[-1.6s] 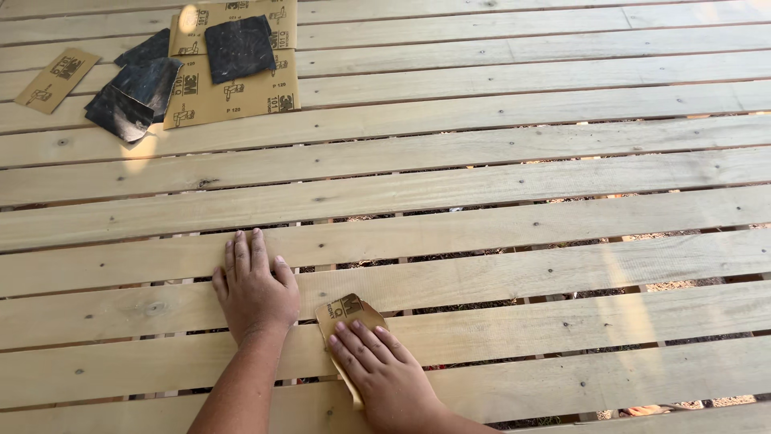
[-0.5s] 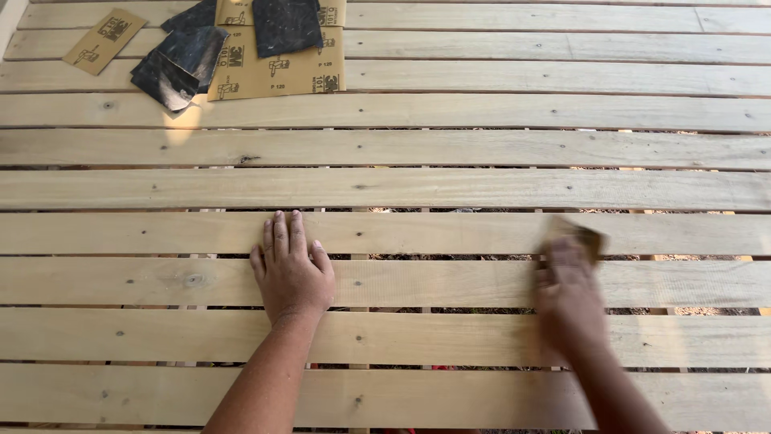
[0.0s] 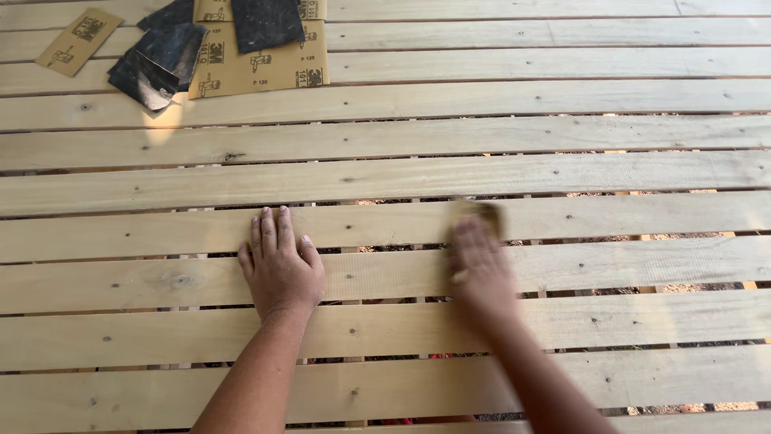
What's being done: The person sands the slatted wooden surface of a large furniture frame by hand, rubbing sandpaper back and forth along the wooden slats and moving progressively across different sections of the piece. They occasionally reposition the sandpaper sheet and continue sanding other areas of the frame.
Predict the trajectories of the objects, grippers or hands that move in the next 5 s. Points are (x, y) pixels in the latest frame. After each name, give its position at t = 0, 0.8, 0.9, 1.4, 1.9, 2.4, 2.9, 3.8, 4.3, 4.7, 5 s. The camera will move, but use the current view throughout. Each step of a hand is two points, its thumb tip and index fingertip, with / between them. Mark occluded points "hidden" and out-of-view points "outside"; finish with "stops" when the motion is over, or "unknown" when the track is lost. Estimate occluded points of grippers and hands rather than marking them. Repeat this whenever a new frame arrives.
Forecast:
tan-backed black sandpaper piece: (477, 229) (550, 225) (425, 250) (470, 242) (565, 224) (378, 303) (430, 291) (456, 269) (506, 251) (547, 258) (408, 295)
right hand: (469, 268)/(465, 222) (517, 245)/(525, 202) (421, 292)/(417, 245) (454, 280)/(450, 232) (526, 252)/(539, 209) (394, 361)/(362, 309) (439, 346)/(419, 293) (449, 323)/(438, 274) (474, 282)/(486, 234) (521, 293)/(528, 245) (400, 351)/(397, 299)

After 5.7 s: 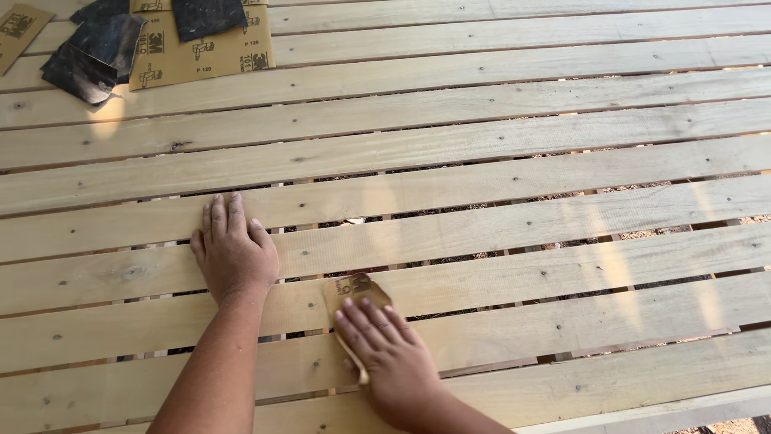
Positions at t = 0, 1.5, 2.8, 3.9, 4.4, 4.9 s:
tan-backed black sandpaper piece: (358, 309) (491, 232) (391, 266) (535, 252) (320, 314) (370, 297)
left hand: (252, 221)/(233, 193) (250, 223)/(232, 195) (272, 232)/(260, 191) (535, 302)/(559, 285) (325, 351)/(348, 325) (387, 339)/(400, 312)
right hand: (360, 354)/(348, 310) (462, 261)/(474, 220) (390, 310)/(379, 267) (587, 247)/(594, 223) (574, 242)/(585, 222) (590, 238)/(590, 214)

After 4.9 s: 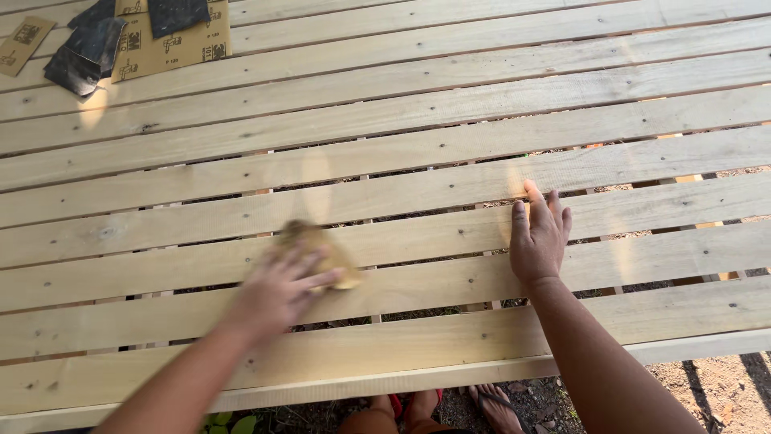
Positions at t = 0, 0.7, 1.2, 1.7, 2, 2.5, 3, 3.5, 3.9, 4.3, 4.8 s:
tan-backed black sandpaper piece: (311, 257) (321, 283) (437, 274) (436, 301) (336, 314) (444, 297) (449, 253) (249, 209) (386, 224) (363, 247) (268, 259)
left hand: (324, 293)/(341, 272) (335, 315)/(358, 293) (447, 320)/(469, 299) (445, 350)/(462, 336) (349, 355)/(367, 339) (444, 333)/(465, 327) (462, 295)/(475, 277) (289, 215)/(289, 189) (402, 254)/(413, 235) (384, 285)/(393, 267) (278, 291)/(301, 272)
right hand: (519, 201)/(528, 180) (498, 207)/(520, 177) (503, 205)/(522, 180) (506, 206)/(524, 181) (501, 209)/(518, 184) (500, 207)/(517, 182) (508, 201)/(522, 176) (511, 201)/(526, 177) (527, 201)/(534, 179) (522, 203)/(535, 179) (535, 207)/(539, 189)

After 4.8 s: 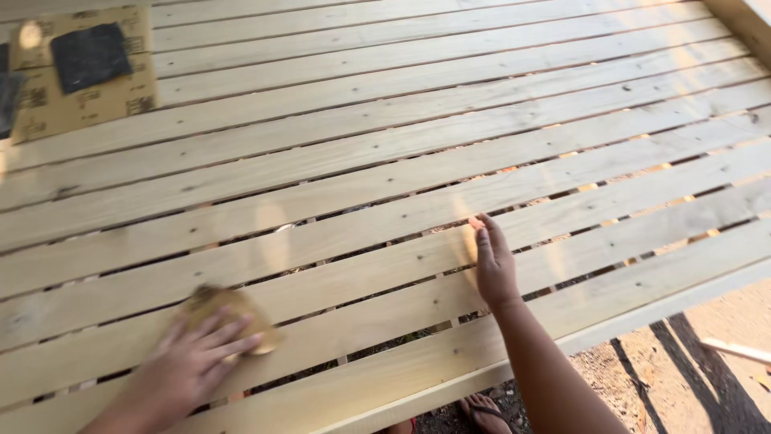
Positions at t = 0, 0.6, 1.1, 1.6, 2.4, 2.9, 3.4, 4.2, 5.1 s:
tan-backed black sandpaper piece: (227, 321) (486, 293) (252, 378) (575, 289) (468, 320) (480, 317) (529, 313) (385, 318) (397, 316)
left hand: (243, 353)/(265, 328) (488, 335)/(507, 325) outside/(293, 407) (581, 337)/(604, 324) (463, 376)/(490, 359) (476, 367)/(497, 354) (517, 363)/(540, 354) (396, 361)/(421, 337) (413, 362)/(429, 335)
right hand: (482, 227)/(481, 210) (558, 291)/(557, 272) (603, 293)/(602, 273) (683, 287)/(684, 261) (667, 282)/(667, 258) (660, 278)/(657, 258) (666, 276)/(668, 259) (628, 257)/(623, 247) (591, 227)/(589, 203)

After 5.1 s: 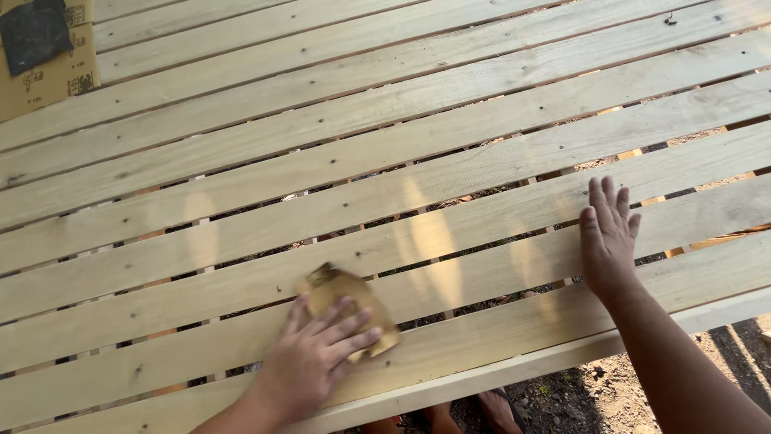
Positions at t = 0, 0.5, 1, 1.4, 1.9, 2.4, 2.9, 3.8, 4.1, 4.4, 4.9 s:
tan-backed black sandpaper piece: (345, 309) (429, 248) (412, 241) (340, 243) (472, 210) (266, 280) (565, 174) (503, 187) (231, 259) (428, 186) (232, 238)
left hand: (358, 358)/(378, 330) (456, 285)/(466, 266) (437, 283)/(452, 257) (362, 277)/(380, 253) (491, 259)/(512, 234) (286, 319)/(307, 291) (580, 227)/(605, 210) (543, 236)/(553, 210) (268, 248)/(249, 225) (463, 212)/(463, 185) (280, 211)/(263, 192)
right hand: (588, 211)/(596, 179) (592, 189)/(588, 170) (536, 189)/(561, 169) (538, 191)/(563, 170) (547, 193)/(563, 171) (556, 199)/(574, 177) (648, 185)/(627, 161) (550, 133)/(544, 110) (551, 133)/(544, 108) (544, 136)/(535, 113) (537, 140)/(533, 116)

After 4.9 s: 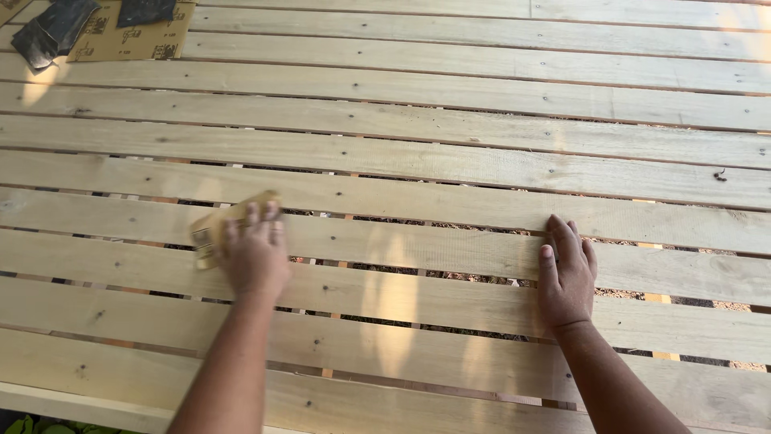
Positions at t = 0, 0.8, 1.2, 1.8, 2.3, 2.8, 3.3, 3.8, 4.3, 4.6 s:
tan-backed black sandpaper piece: (234, 227) (457, 247) (229, 228) (410, 252) (470, 231) (228, 219) (377, 218) (469, 204) (414, 133) (579, 156)
left hand: (285, 217)/(279, 195) (483, 287)/(496, 264) (274, 231)/(277, 207) (425, 291)/(438, 272) (489, 276)/(509, 257) (261, 230)/(266, 207) (326, 193)/(344, 196) (300, 158)/(281, 138) (286, 169)/(269, 147) (286, 168)/(269, 146)
right hand: (547, 245)/(554, 218) (543, 246)/(553, 218) (547, 248)/(559, 219) (586, 257)/(594, 226) (593, 259)/(606, 226) (566, 249)/(596, 220) (388, 246)/(397, 231) (427, 222)/(446, 191) (384, 157)/(397, 124) (528, 142)/(561, 122)

